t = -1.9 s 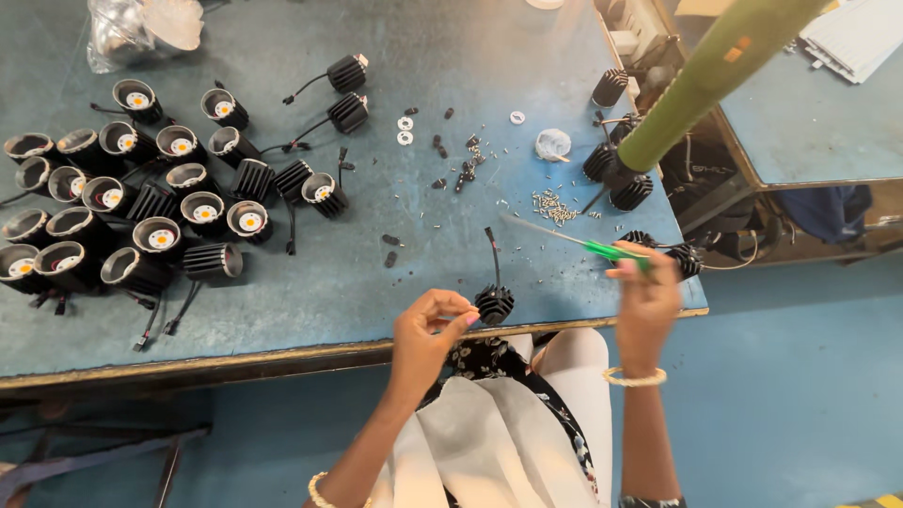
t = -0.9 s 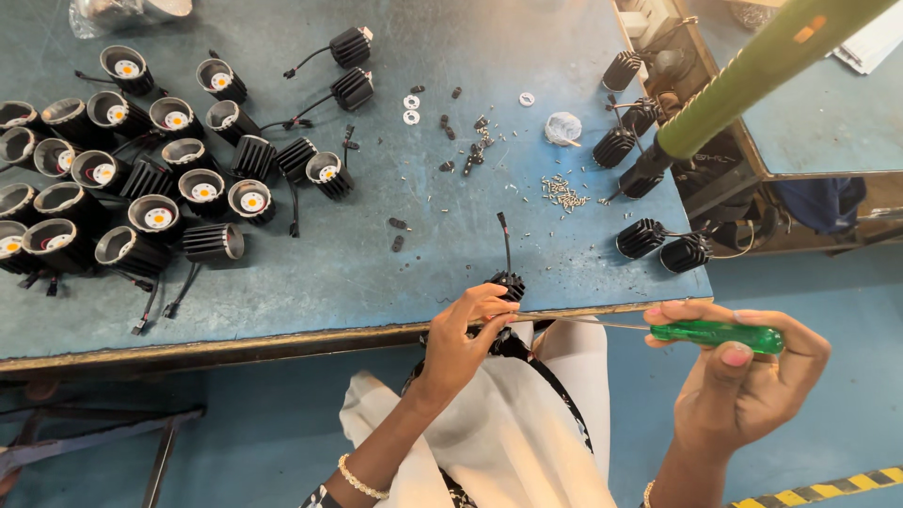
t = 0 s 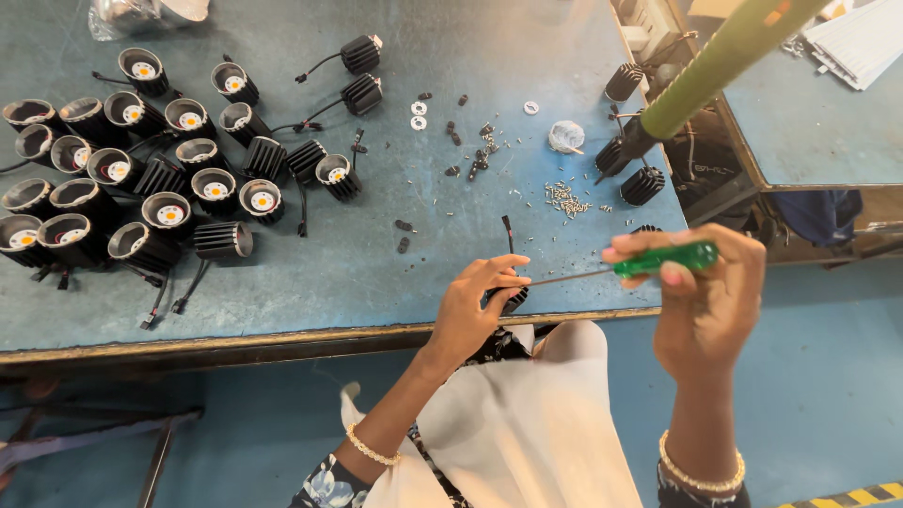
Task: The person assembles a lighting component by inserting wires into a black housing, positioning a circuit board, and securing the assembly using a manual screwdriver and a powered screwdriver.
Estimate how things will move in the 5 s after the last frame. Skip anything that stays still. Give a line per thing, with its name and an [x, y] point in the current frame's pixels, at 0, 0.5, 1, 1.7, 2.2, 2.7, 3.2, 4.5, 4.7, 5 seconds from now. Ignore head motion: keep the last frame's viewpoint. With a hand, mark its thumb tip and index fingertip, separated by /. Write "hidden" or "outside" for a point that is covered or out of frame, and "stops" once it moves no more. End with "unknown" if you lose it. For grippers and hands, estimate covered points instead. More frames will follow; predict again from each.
green-handled manual screwdriver: [618, 270] [585, 243] [566, 226] [561, 230] [568, 232] [573, 232] [569, 230] [564, 232] [564, 228] [570, 238]
left hand: [512, 288]/[522, 259] [490, 298]/[523, 263] [522, 306]/[521, 269] [530, 302]/[520, 282] [526, 309]/[515, 280] [526, 310]/[515, 282] [526, 309]/[514, 281] [522, 295]/[520, 276] [530, 279]/[536, 273] [526, 274]/[533, 282]
right hand: [675, 264]/[691, 242] [622, 214]/[630, 191] [586, 189]/[596, 174] [563, 197]/[575, 182] [577, 235]/[570, 199] [589, 207]/[563, 189] [558, 218]/[590, 207] [554, 215]/[586, 204] [556, 196]/[579, 192] [565, 215]/[555, 248]

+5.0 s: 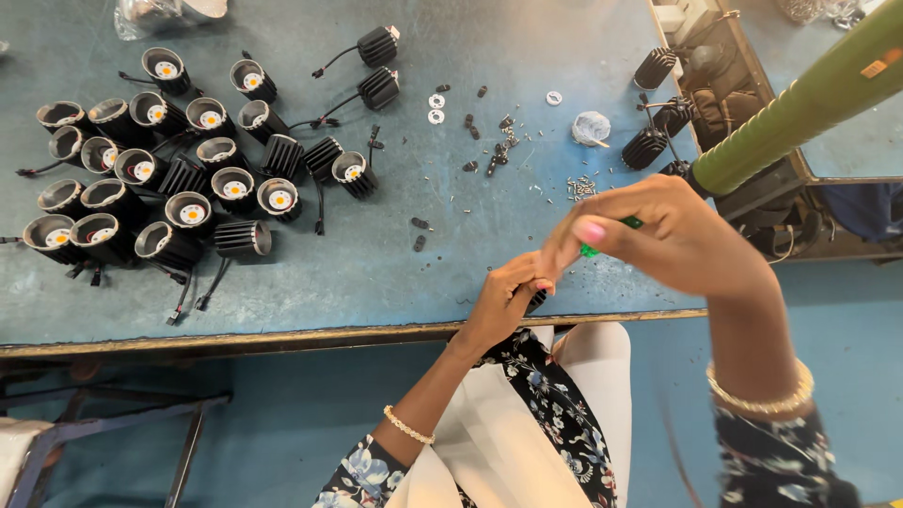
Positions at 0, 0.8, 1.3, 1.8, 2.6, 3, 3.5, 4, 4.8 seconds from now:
green-handled manual screwdriver: [587, 250] [588, 239] [590, 227] [574, 254] [559, 258] [559, 257] [598, 254] [612, 245] [682, 284]
left hand: [543, 277]/[550, 285] [543, 279]/[551, 290] [541, 280]/[543, 294] [545, 295]/[554, 290] [542, 282]/[547, 292] [549, 309]/[551, 276] [541, 293]/[551, 290] [529, 311]/[545, 271] [540, 307]/[531, 276]
right hand: [581, 226]/[570, 258] [670, 142]/[609, 189] [656, 159]/[616, 217] [662, 187]/[620, 237] [625, 227]/[616, 272] [587, 155]/[548, 179] [605, 235]/[629, 234] [625, 239]/[638, 220] [723, 284]/[710, 269]

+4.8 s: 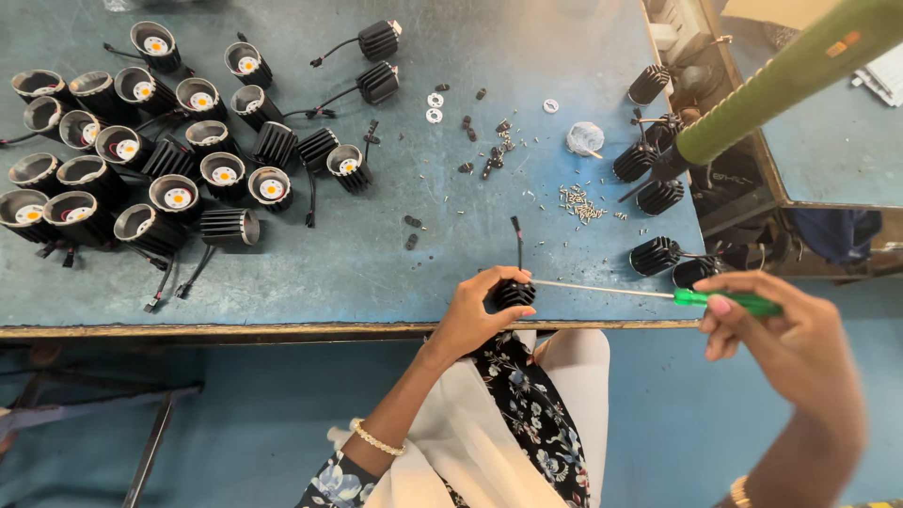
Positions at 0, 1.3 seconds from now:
green-handled manual screwdriver: [672, 296] [580, 260]
olive-green powered screwdriver: [783, 82] [839, 144]
right hand: [711, 298]/[698, 283] [880, 151]/[734, 143]

